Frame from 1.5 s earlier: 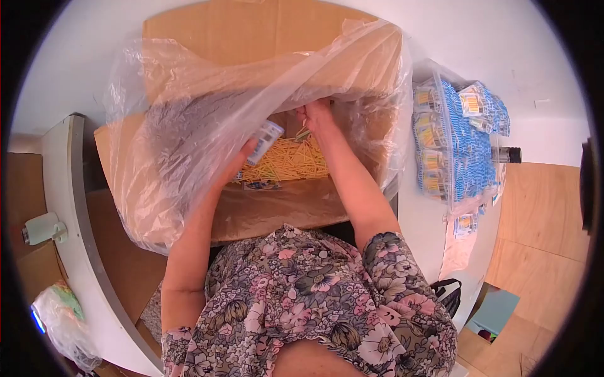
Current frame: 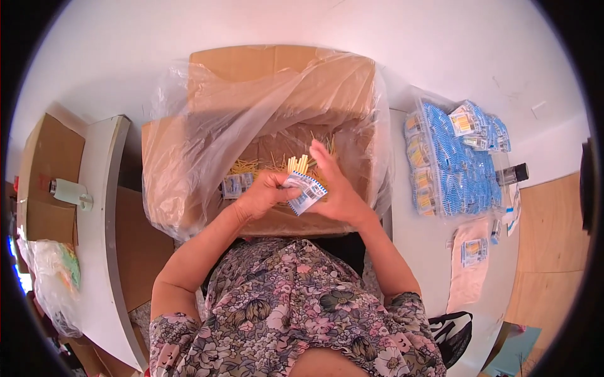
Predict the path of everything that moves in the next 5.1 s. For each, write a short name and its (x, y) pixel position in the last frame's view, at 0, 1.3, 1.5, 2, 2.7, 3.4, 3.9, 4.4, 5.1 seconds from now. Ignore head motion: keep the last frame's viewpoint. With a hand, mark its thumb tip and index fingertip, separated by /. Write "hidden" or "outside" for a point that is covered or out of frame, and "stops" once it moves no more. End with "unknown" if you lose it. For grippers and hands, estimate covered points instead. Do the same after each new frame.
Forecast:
blue and white plastic packet: (305, 192) (293, 187) (296, 191) (306, 192) (474, 246) stops
bundle of yellow sticks: (298, 166) (332, 192) (323, 189) (319, 184) hidden hidden hidden hidden hidden
left hand: (300, 193)/(307, 188) (286, 193)/(290, 187) (289, 198)/(296, 190) (302, 197)/(308, 194) (223, 189)/(226, 173) (231, 179)/(233, 164) (236, 167)/(238, 161) (250, 164)/(254, 153) (265, 166)/(270, 162)
right hand: (308, 195)/(315, 149) (323, 170)/(327, 180) (316, 164)/(321, 174) (313, 177)/(322, 178) (479, 248)/(485, 242) (484, 233)/(493, 226) (347, 206)/(343, 200) (326, 166)/(327, 167) (330, 169)/(335, 166)

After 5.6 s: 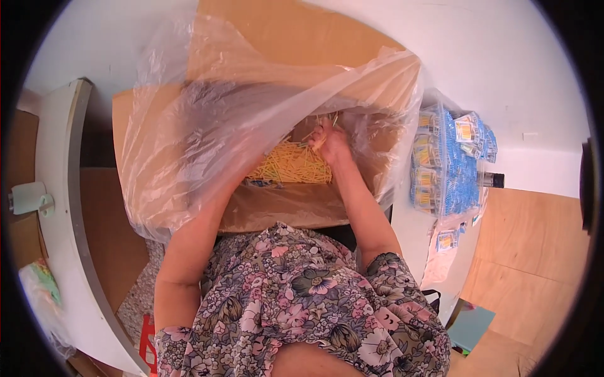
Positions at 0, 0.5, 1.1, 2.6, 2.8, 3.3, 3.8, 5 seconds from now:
blue and white plastic packet: hidden (285, 160) (316, 191) (323, 196) (302, 178) (301, 190) (310, 182) (454, 244)
bundle of yellow sticks: (318, 138) (312, 133) (313, 162) (335, 171) (323, 184) (333, 203) (350, 194) hidden
left hand: (266, 136)/(262, 126) (280, 159)/(283, 156) (313, 188)/(315, 183) (318, 195)/(323, 191) (303, 185)/(308, 178) (307, 183)/(309, 183) (305, 185)/(306, 180) (220, 157)/(220, 148)
right hand: (323, 118)/(321, 123) (314, 102)/(312, 108) (335, 139)/(298, 142) (321, 167)/(327, 169) (321, 169)/(324, 171) (321, 195)/(327, 195) (346, 170)/(350, 180) (456, 243)/(458, 241)

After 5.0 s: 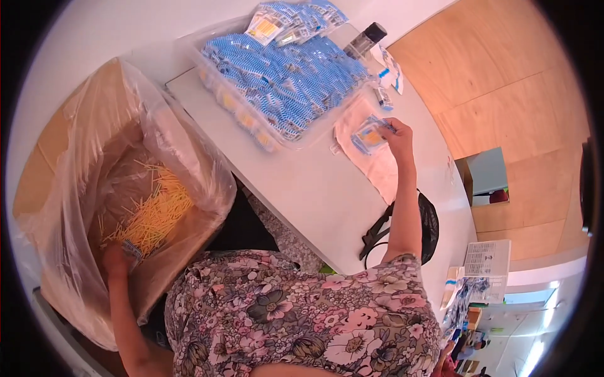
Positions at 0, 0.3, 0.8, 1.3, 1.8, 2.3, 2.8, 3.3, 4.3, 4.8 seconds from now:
blue and white plastic packet: hidden hidden (125, 237) (111, 223) (102, 232) (103, 229) (118, 229) (123, 247) (160, 264) (151, 266)
bundle of yellow sticks: hidden hidden hidden hidden hidden (162, 176) (141, 172) (130, 190) (157, 191) (180, 198)
left hand: (127, 254)/(122, 248) (127, 245)/(125, 240) (131, 240)/(125, 232) (121, 213)/(125, 206) (118, 215)/(110, 207) (117, 216)/(111, 209) (130, 223)/(129, 215) (145, 230)/(146, 222) (178, 223)/(177, 221) (168, 227)/(166, 218)
right hand: (381, 127)/(381, 123) (387, 124)/(394, 113) (284, 179)/(282, 164) (141, 183)/(147, 181) (185, 172)/(188, 171) (152, 171)/(155, 175) (131, 157)/(127, 162) (125, 203)/(121, 206) (146, 202)/(157, 200) (159, 193)/(166, 192)

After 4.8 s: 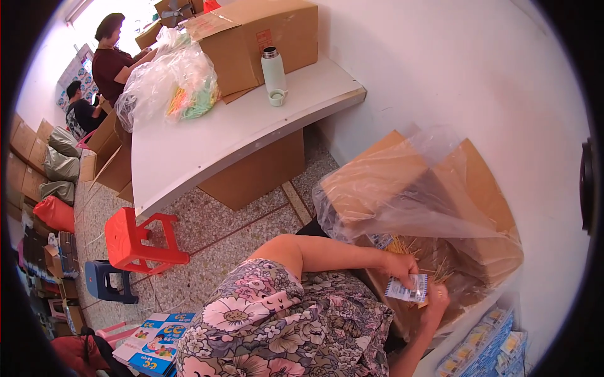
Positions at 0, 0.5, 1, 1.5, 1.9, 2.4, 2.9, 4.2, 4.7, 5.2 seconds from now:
blue and white plastic packet: (407, 287) (414, 288) (428, 276) (426, 272) (433, 275) (435, 285) (434, 251) (417, 282) (419, 286) (417, 293)
bundle of yellow sticks: (424, 302) (415, 303) (423, 297) (418, 296) (424, 296) (419, 306) (413, 292) (439, 304) (441, 299) (439, 298)
left hand: (410, 292)/(414, 290) (417, 293)/(424, 292) (432, 279)/(440, 274) (427, 279)/(439, 272) (436, 280)/(443, 272) (438, 286)/(445, 281) (435, 247)/(436, 250) (421, 280)/(421, 282) (417, 287)/(423, 285) (415, 292)/(419, 291)
right hand: (431, 285)/(430, 290) (426, 282)/(422, 276) (439, 280)/(438, 270) (435, 278)/(433, 264) (441, 279)/(437, 273) (437, 290)/(432, 289) (428, 278)/(422, 281) (454, 290)/(445, 297) (457, 280)/(447, 290) (454, 280)/(445, 289)

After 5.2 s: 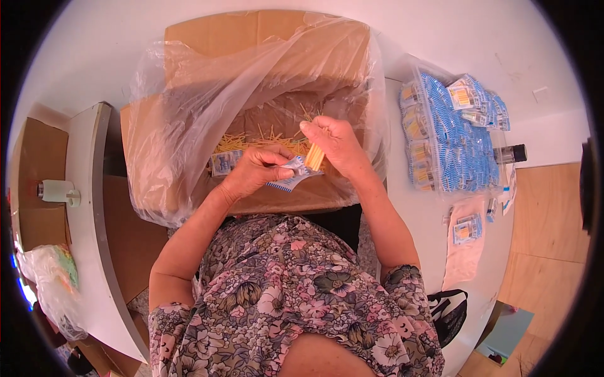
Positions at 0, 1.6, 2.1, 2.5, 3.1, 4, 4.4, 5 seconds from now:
blue and white plastic packet: (294, 173) (308, 157) (311, 159) (324, 160) (464, 231) stops
blue and white plastic packet: (226, 163) (226, 163) (226, 163) (226, 163) (239, 163) (259, 163) (268, 130) (277, 131)
left hand: (290, 176)/(295, 170) (294, 155)/(308, 153) (298, 156)/(314, 156) (312, 151)/(324, 155) (223, 165)/(225, 149) (268, 159)/(262, 146) (255, 126)/(254, 127) (259, 124)/(257, 119)
right hand: (306, 127)/(313, 142) (330, 135)/(339, 126) (341, 144)/(347, 141) (332, 158)/(331, 150) (468, 229)/(478, 226) (265, 153)/(270, 149) (300, 124)/(300, 126) (322, 143)/(322, 143)

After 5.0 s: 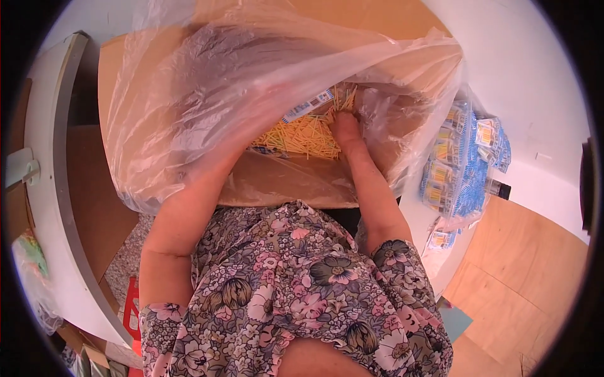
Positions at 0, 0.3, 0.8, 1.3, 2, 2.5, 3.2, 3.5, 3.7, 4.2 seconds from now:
blue and white plastic packet: (308, 105) (306, 110) (314, 147) (310, 156) (316, 131) (324, 142) (422, 246) (441, 238) stops
bundle of yellow sticks: hidden hidden (322, 114) (312, 127) (344, 164) (344, 137) hidden hidden hidden hidden
left hand: (298, 96)/(290, 85) (299, 106)/(295, 97) (309, 145)/(312, 146) (309, 147)/(308, 146) (303, 133)/(309, 128) (310, 144)/(315, 140) (240, 116)/(243, 104) (220, 116)/(223, 100) (234, 117)/(243, 99) (278, 128)/(275, 121)
right hand: (336, 120)/(335, 119) (333, 125)/(336, 119) (320, 118)/(322, 119) (311, 114)/(318, 112) (338, 149)/(343, 157) (342, 120)/(346, 125) (425, 241)/(431, 234) (445, 241)/(452, 239) (460, 243)/(469, 245) (315, 151)/(323, 135)

